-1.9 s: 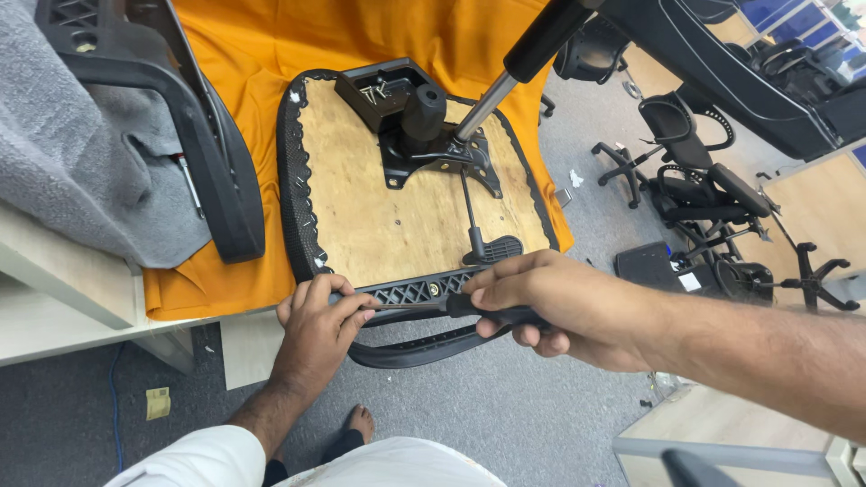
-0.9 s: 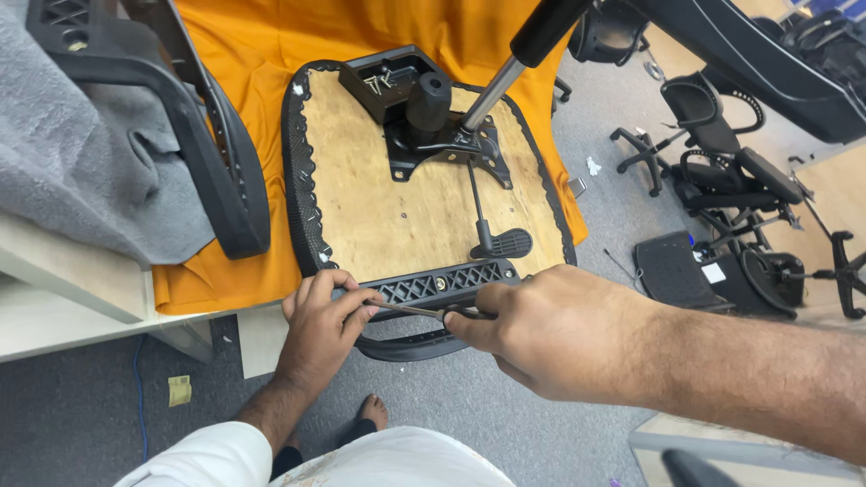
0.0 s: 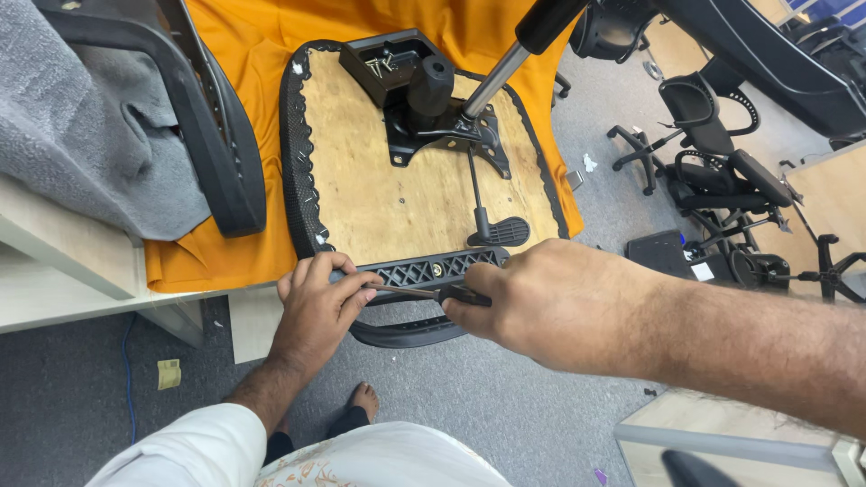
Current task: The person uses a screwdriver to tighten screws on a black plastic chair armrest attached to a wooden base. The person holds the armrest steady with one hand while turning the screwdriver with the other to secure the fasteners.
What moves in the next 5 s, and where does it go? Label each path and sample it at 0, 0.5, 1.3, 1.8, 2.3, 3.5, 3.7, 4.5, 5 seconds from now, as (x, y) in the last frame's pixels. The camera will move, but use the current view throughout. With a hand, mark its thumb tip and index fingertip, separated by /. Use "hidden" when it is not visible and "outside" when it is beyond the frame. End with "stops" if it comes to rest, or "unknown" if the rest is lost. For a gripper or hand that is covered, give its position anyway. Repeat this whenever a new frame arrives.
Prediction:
right hand: (509, 328)/(459, 308) (473, 315)/(457, 283) (509, 316)/(447, 278) (487, 368)/(461, 292) (475, 315)/(473, 292) (488, 332)/(449, 308) (465, 303)/(452, 291) (491, 366)/(463, 299) (472, 326)/(449, 305)

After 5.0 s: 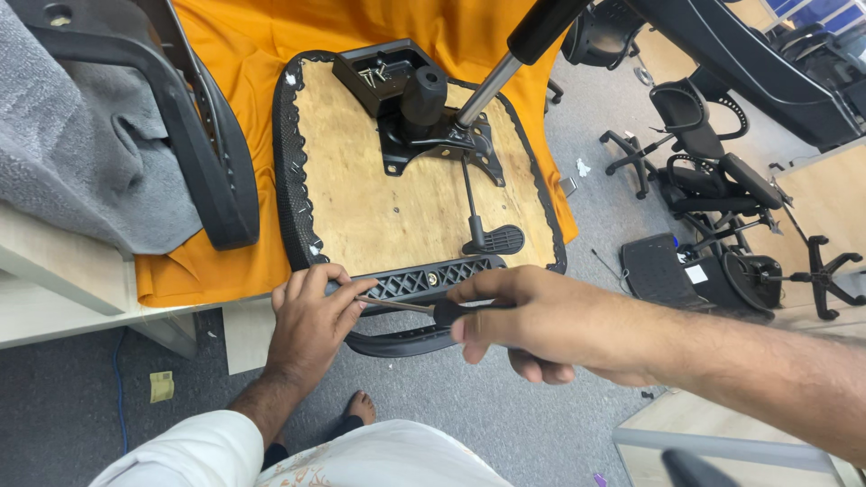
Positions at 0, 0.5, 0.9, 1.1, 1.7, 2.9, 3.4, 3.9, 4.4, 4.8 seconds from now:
black-handled screwdriver: (447, 313) (512, 293) (482, 303) (481, 307) (500, 302) (449, 330) (452, 338) (454, 339) (478, 300) (479, 279)
left hand: (362, 303)/(373, 286) (371, 304)/(360, 294) (366, 300)/(362, 279) (367, 297)/(365, 289) (365, 296)/(342, 264) (380, 305)/(359, 272) (364, 290)/(357, 273) (364, 295)/(358, 262) (366, 298)/(361, 276) (366, 298)/(361, 277)
right hand: (467, 339)/(444, 317) (544, 330)/(522, 288) (526, 345)/(509, 304) (521, 344)/(510, 305) (531, 334)/(520, 296) (475, 345)/(454, 334) (480, 353)/(455, 343) (479, 351)/(460, 344) (503, 330)/(500, 287) (506, 290)/(509, 243)

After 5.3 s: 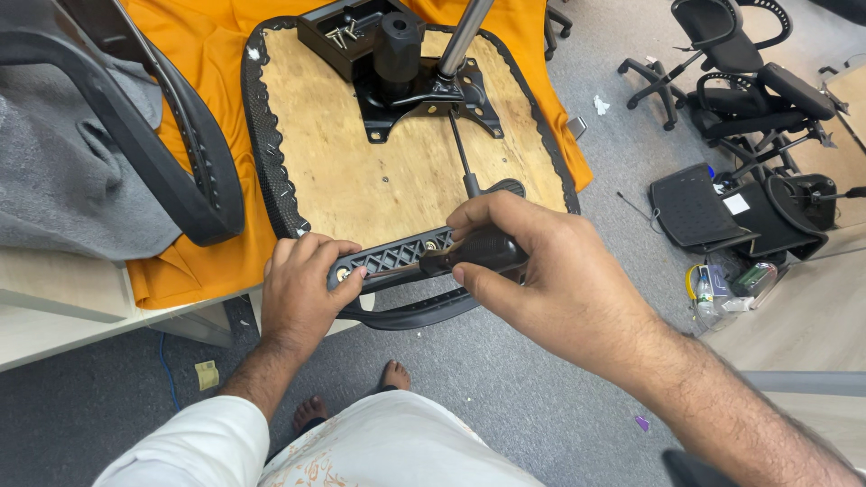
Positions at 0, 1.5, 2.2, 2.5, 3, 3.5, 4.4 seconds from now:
black-handled screwdriver: (438, 262) (433, 268) (435, 266) (429, 261) (440, 251) (432, 239) (426, 242)
left hand: (361, 273)/(353, 251) (361, 273)/(353, 255) (360, 273)/(354, 255) (357, 271)/(354, 250) (371, 285)/(355, 275) (365, 285)/(351, 270) (365, 278)/(351, 268)
right hand: (459, 275)/(459, 234) (445, 280)/(442, 252) (445, 274)/(443, 245) (443, 274)/(445, 243) (451, 258)/(473, 183) (465, 226)/(495, 160) (450, 221)/(481, 184)

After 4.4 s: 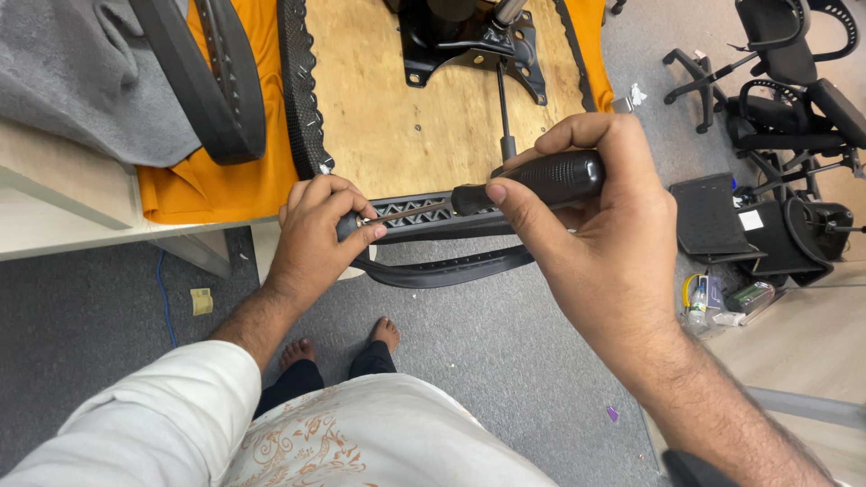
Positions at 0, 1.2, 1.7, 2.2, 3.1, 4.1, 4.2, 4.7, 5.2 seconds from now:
black-handled screwdriver: (474, 199) (471, 204) (471, 208) (474, 214) (461, 208) (465, 222) (462, 220) (474, 205) (473, 212)
left hand: (384, 235)/(370, 221) (385, 241)/(374, 227) (405, 228)/(401, 229) (384, 241)/(372, 227) (382, 240)/(391, 227) (381, 240)/(386, 226) stops
right hand: (503, 180)/(547, 144) (492, 234)/(470, 146) (492, 230)/(489, 152) (482, 235)/(484, 138) (473, 233)/(467, 164) (478, 265)/(458, 177) (480, 259)/(454, 172) (492, 237)/(454, 142) (487, 243)/(463, 152)

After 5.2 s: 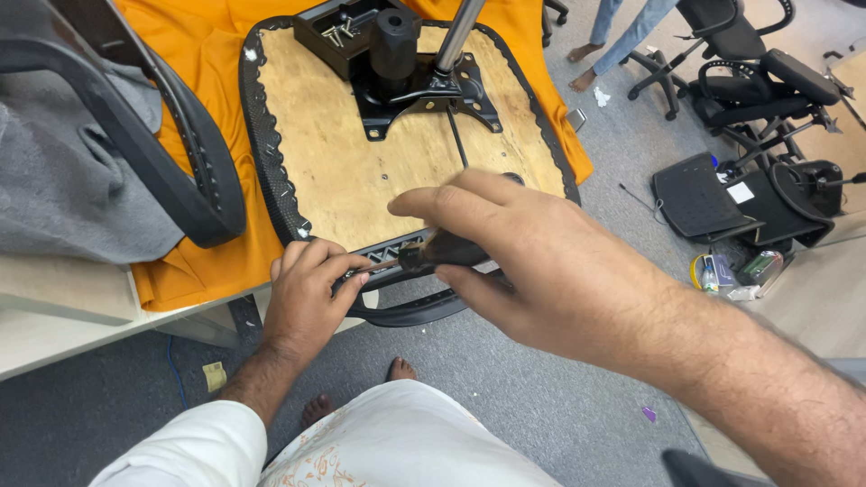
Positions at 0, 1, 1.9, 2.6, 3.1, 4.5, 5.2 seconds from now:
black-handled screwdriver: (417, 256) (413, 262) (417, 253) (518, 233) (509, 235) (513, 230) (485, 226)
left hand: (364, 279)/(366, 268) (362, 278)/(350, 263) (367, 283)/(361, 270) (363, 283)/(360, 274) (367, 277)/(357, 277) (360, 279)/(292, 246) (353, 275)/(294, 245)
right hand: (437, 280)/(397, 205) (435, 286)/(396, 217) (421, 277)/(383, 203) (538, 234)/(539, 184) (532, 232)/(538, 175) (525, 219)/(524, 181) (447, 237)/(457, 185)

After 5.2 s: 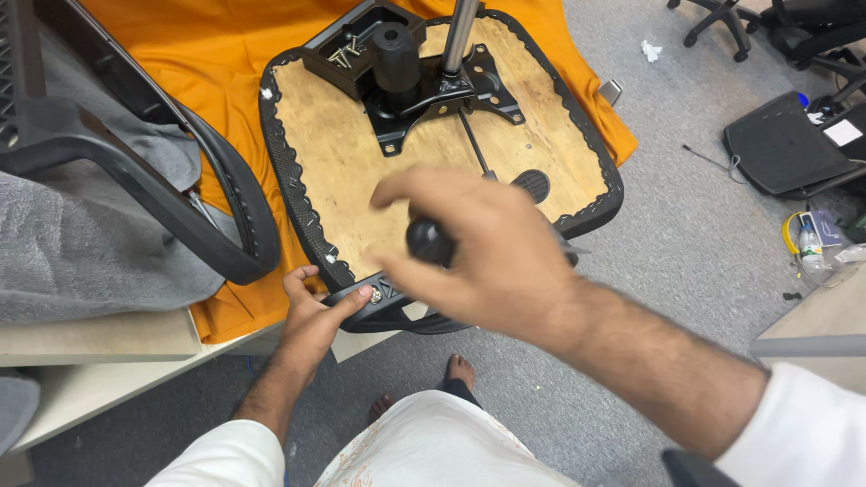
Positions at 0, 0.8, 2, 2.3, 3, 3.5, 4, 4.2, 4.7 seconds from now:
black-handled screwdriver: (429, 243) (465, 266) (382, 283) (466, 268) (522, 218) (474, 248) (463, 243) (463, 236) (495, 141)
left hand: (367, 289)/(316, 266) (366, 285)/(321, 269) (365, 283)/(320, 270) (366, 283)/(324, 269) (361, 289)/(351, 289) (384, 303)/(379, 299) (382, 297)/(366, 296) (377, 298)/(380, 291) (378, 300)/(367, 295)
right hand: (392, 259)/(395, 208) (378, 305)/(391, 296) (371, 300)/(392, 293) (384, 316)/(390, 296) (506, 120)/(507, 133) (453, 159)/(460, 160) (441, 159)/(448, 155) (444, 156)/(451, 151) (543, 10)/(545, 15)

